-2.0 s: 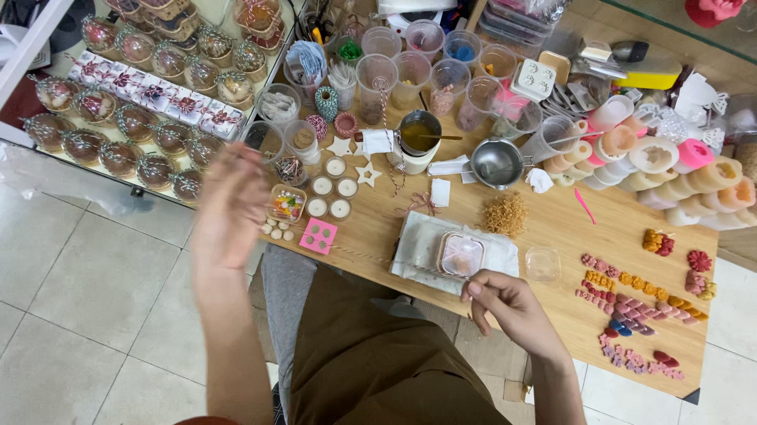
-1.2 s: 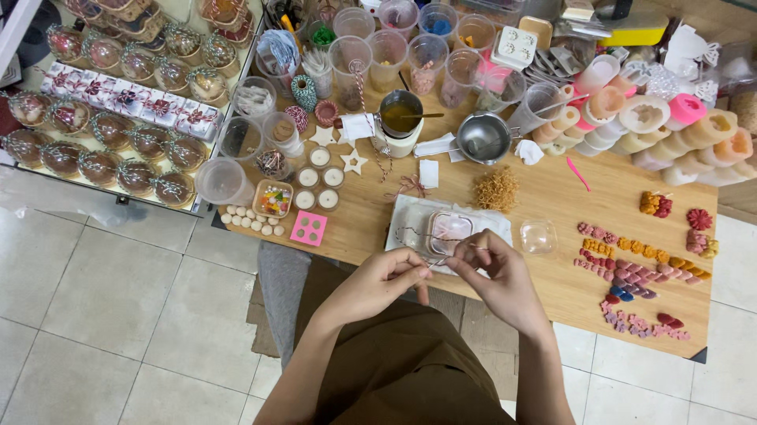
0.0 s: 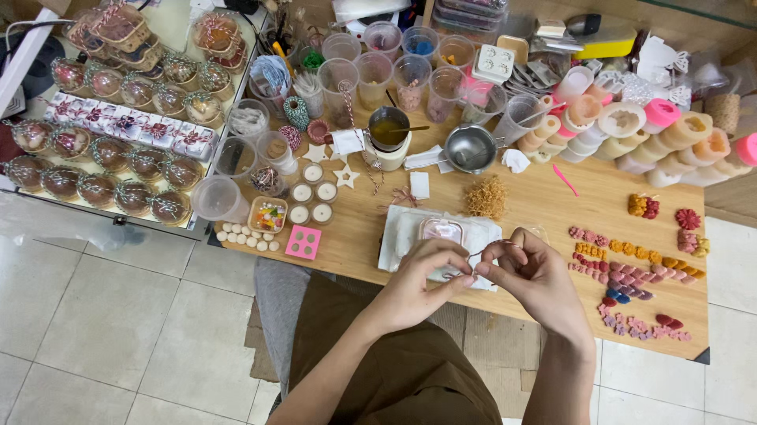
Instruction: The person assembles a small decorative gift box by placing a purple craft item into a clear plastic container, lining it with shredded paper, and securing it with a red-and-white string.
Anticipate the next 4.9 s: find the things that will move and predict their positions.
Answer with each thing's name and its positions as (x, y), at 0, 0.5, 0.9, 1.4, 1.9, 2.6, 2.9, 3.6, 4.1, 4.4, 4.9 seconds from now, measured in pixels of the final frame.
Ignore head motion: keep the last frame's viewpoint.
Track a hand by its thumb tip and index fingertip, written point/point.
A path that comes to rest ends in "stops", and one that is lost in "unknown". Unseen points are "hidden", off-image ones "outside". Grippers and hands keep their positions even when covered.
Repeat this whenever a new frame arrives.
clear plastic gift box with lid: (441, 236) (441, 236) (441, 236) (441, 236) (441, 236) (441, 236) (441, 236) (441, 236) (437, 237) (445, 237) (453, 249)
red-and-white string: (475, 256) (476, 255) (490, 248) (480, 252) (483, 264) (476, 267) (426, 287) (437, 233) (452, 236) (438, 238) (443, 252)
left hand: (467, 280)/(462, 261) (422, 285)/(429, 299) (425, 263)/(437, 271) (465, 264)/(476, 270) (464, 300)/(468, 305) (356, 284)/(354, 283) (385, 297)/(381, 281) (403, 225)/(400, 215) (438, 241)/(439, 212) (437, 242)/(438, 214) (437, 246)/(433, 236)
right hand: (486, 267)/(521, 265) (522, 237)/(552, 246) (562, 224)/(554, 240) (525, 221)/(522, 236) (551, 223)/(544, 240) (598, 236)/(598, 252) (483, 276)/(484, 286) (463, 235)/(468, 238) (460, 239)/(465, 227) (449, 271)/(460, 208) (455, 279)/(457, 216)

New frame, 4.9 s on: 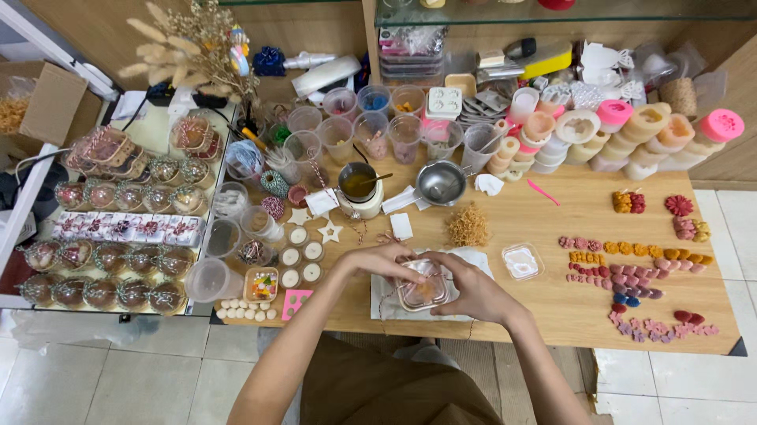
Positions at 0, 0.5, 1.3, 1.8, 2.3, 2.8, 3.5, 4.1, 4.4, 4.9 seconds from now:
clear plastic gift box with lid: (421, 284) (422, 297) (398, 260) (400, 256) (408, 271) (412, 295) (407, 293) (407, 286) (406, 277) (406, 272)
red-and-white string: (422, 287) (433, 281) (407, 288) (405, 296) (409, 281) (412, 299) (410, 294) (411, 286) (407, 277) (409, 272)
left hand: (418, 281)/(417, 271) (418, 292)/(425, 277) (397, 259)/(386, 254) (396, 260)/(386, 254) (403, 269)/(397, 262) (408, 293)/(401, 287) (404, 288)/(396, 287) (383, 266)/(388, 264) (396, 272)/(388, 258) (405, 270)/(390, 253)
right hand: (433, 313)/(424, 251) (457, 274)/(453, 275) (417, 297)/(416, 297) (412, 325)/(411, 324) (416, 310)/(410, 298) (443, 278)/(431, 299) (425, 292)/(424, 285) (423, 284)/(426, 283) (421, 274)/(425, 270) (440, 258)/(437, 247)

